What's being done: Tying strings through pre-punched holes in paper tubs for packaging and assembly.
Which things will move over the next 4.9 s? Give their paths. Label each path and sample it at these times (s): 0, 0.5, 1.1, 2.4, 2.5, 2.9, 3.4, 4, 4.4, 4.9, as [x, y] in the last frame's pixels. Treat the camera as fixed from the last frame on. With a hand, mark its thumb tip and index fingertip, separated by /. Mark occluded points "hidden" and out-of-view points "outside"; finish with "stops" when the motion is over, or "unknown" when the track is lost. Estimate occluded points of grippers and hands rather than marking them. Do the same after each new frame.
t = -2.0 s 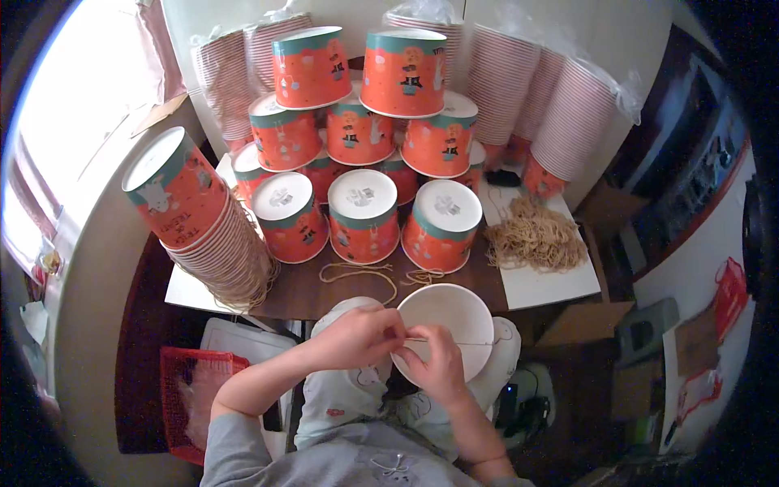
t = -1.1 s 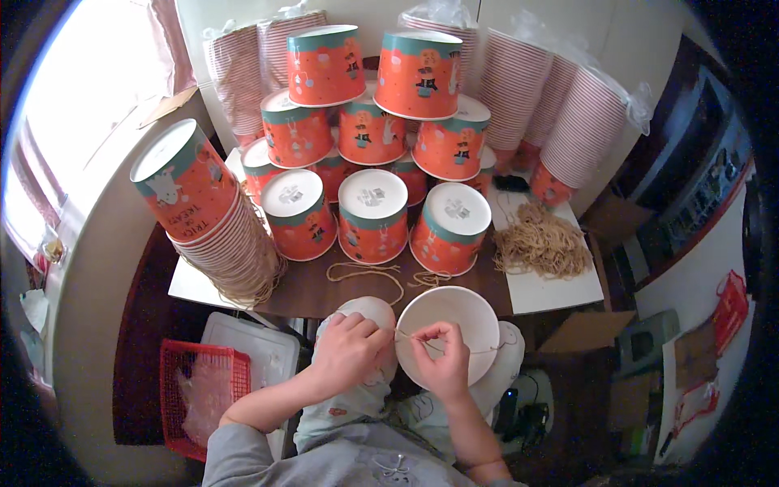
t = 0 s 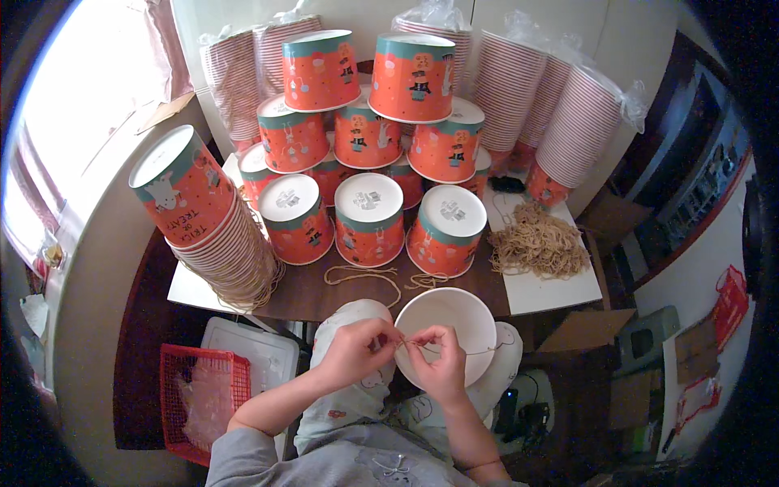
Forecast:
tan twine string: [470, 353] [469, 354] [470, 355] [470, 355] [470, 356] [469, 356] [468, 357] [469, 370] [426, 392] [414, 393]
left hand: [393, 343]/[396, 335] [393, 345]/[387, 337] [402, 348]/[394, 338] [405, 364]/[406, 359] [406, 362]/[407, 354] [405, 360]/[409, 351] [403, 348]/[402, 344] [388, 362]/[390, 356] [406, 396]/[418, 401] [414, 399]/[416, 400]
right hand: [409, 342]/[424, 335] [406, 349]/[418, 344] [412, 353]/[416, 351] [420, 355]/[425, 353] [420, 356]/[424, 354] [421, 355]/[424, 353] [421, 358]/[423, 357] [421, 383]/[428, 380] [424, 413]/[429, 409] [418, 421]/[417, 417]

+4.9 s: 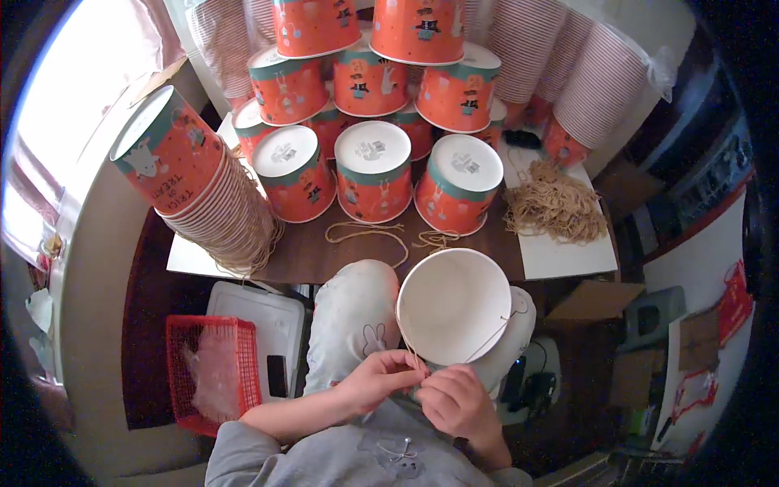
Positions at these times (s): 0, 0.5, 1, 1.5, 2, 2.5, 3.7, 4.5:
tan twine string: [420, 365] [418, 371] [417, 379] [406, 378] [402, 379] [404, 384] [383, 396] [387, 404]
left hand: [420, 372]/[422, 373] [419, 383]/[418, 383] [414, 383]/[413, 391] [404, 385]/[409, 393] [403, 390]/[402, 398] [404, 389]/[402, 395] [387, 362]/[388, 370] [385, 351]/[388, 359]
right hand: [423, 396]/[423, 393] [434, 379]/[435, 375] [427, 398]/[432, 395] [420, 399]/[427, 400] [416, 406]/[422, 407] [419, 415]/[427, 417] [381, 438]/[394, 434] [402, 459]/[409, 449]

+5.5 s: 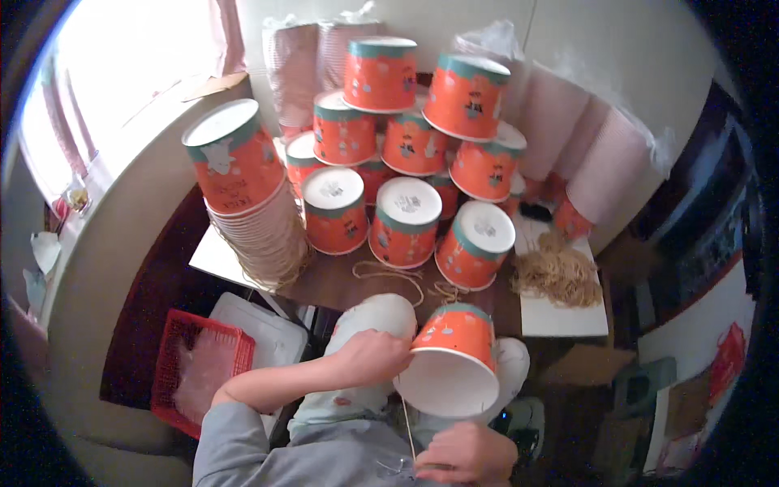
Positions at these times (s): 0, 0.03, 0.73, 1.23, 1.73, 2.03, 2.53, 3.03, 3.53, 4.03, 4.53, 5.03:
orange paper tub with teal band: [450, 362] [447, 359] [206, 74] [231, 114] [236, 146] [235, 154] stops
tan twine string: [408, 429] [410, 427] [228, 185] [242, 202] [293, 201] hidden hidden hidden hidden hidden hidden hidden
tan twine string: [388, 274] [388, 274] [388, 274] [388, 274] [388, 274] [388, 274] [388, 274] [404, 281] [405, 261] [425, 263] [403, 234] [360, 266]
left hand: [412, 356]/[398, 348] [409, 349]/[395, 343] [169, 123]/[153, 106] [203, 156]/[198, 138] [210, 139]/[202, 110] [229, 152]/[222, 135] [255, 185]/[243, 151] [394, 284]/[395, 275] [395, 262]/[393, 253] [422, 270]/[420, 268] [347, 230]/[350, 237] [332, 230]/[330, 236]
right hand: [420, 478]/[423, 468] [421, 477]/[424, 465] [263, 210]/[265, 208] [268, 218]/[268, 214] [290, 245]/[284, 233] [309, 261]/[299, 242] [410, 284]/[414, 276] [427, 297]/[432, 291] [418, 265]/[419, 268] [428, 263]/[426, 266] [521, 229]/[519, 232] [573, 240]/[575, 239]

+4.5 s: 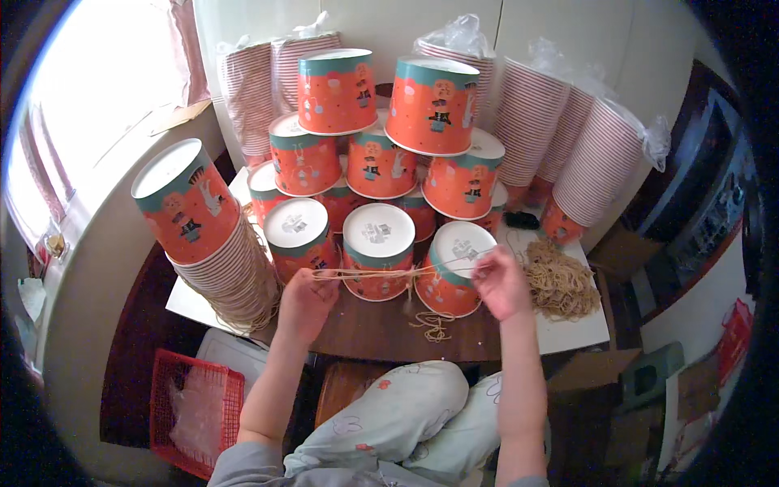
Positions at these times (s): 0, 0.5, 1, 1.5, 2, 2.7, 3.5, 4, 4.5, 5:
orange paper tub with teal band: [455, 269] [455, 269] [455, 269] [455, 269] [455, 269] [457, 270] [430, 287] [393, 310] [400, 305] [394, 315]
tan twine string: [365, 275] [323, 313] [395, 320] [377, 286] [298, 286] [272, 343] [295, 342] [294, 358] [279, 321] [338, 272]
tan twine strand: [444, 267] [449, 272] [453, 277] [457, 283] [500, 275] [488, 315] hidden hidden hidden hidden
left hand: [308, 274]/[313, 280] [292, 275]/[290, 281] [400, 303]/[400, 305] [338, 285]/[338, 286] [205, 292]/[208, 292] [263, 312]/[262, 313] [316, 310]/[323, 300] [337, 305]/[335, 308] [341, 331]/[339, 337] [357, 268]/[366, 250]
right hand: [499, 253]/[498, 256] [560, 254]/[562, 253] [408, 310]/[404, 310] [501, 267]/[501, 271] [557, 257]/[555, 258] [495, 271]/[501, 252] [489, 270]/[484, 270] [423, 301]/[412, 306] [438, 279]/[428, 281] [358, 274]/[351, 250]

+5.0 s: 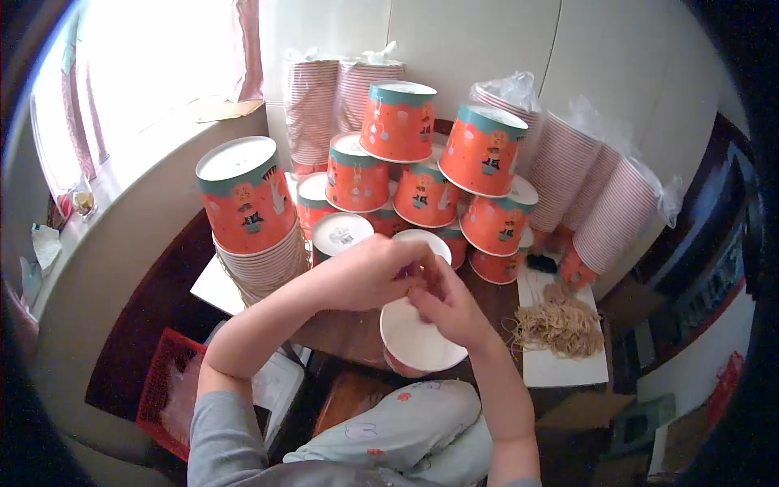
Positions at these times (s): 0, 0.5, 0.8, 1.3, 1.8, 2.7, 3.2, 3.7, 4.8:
tan twine string: [408, 280] [442, 242] [446, 148] [478, 289] [427, 342] [418, 339] [419, 339] [417, 340] [410, 346]
left hand: [415, 281]/[423, 267] [395, 252]/[392, 249] [407, 191]/[407, 190] [410, 242]/[408, 239] [405, 293]/[409, 282] [391, 303]/[397, 298] [393, 301]/[398, 296] [392, 299]/[395, 294] [369, 322]/[372, 313]
right hand: [413, 287]/[407, 265] [479, 236]/[470, 243] [493, 114]/[479, 126] [467, 231]/[463, 235] [412, 285]/[405, 280] [410, 298]/[411, 300] [407, 298]/[409, 300] [405, 300]/[406, 302] [394, 322]/[394, 320]

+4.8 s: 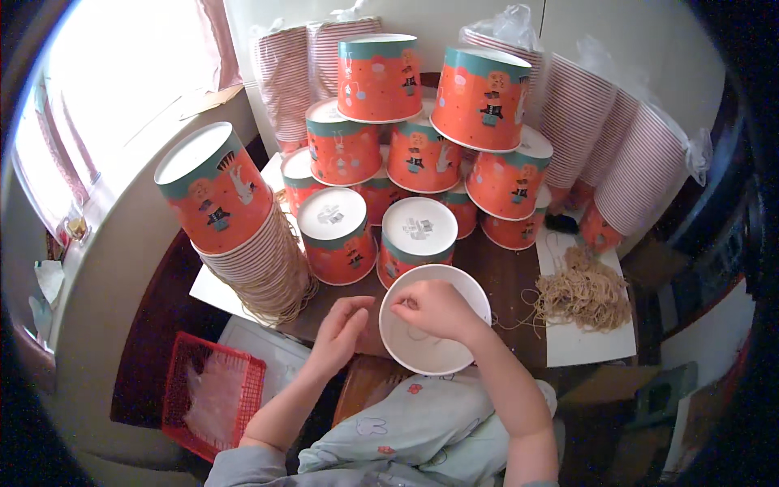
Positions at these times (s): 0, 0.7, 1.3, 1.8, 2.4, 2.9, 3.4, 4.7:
tan twine string: [417, 336] [400, 318] [399, 317] [409, 335] [408, 335] [407, 334] [376, 316] [390, 313]
left hand: [368, 313]/[372, 300] [380, 314]/[386, 324] [382, 320]/[375, 317] [376, 320]/[378, 312] [376, 323]/[379, 316] [377, 322]/[378, 313] [346, 307]/[345, 310] [392, 300]/[394, 303]
right hand: [397, 310]/[398, 306] [393, 316]/[391, 311] [391, 315]/[391, 311] [397, 315]/[396, 311] [393, 315]/[395, 312] [391, 316]/[394, 314] [405, 322]/[402, 308] [411, 306]/[414, 298]

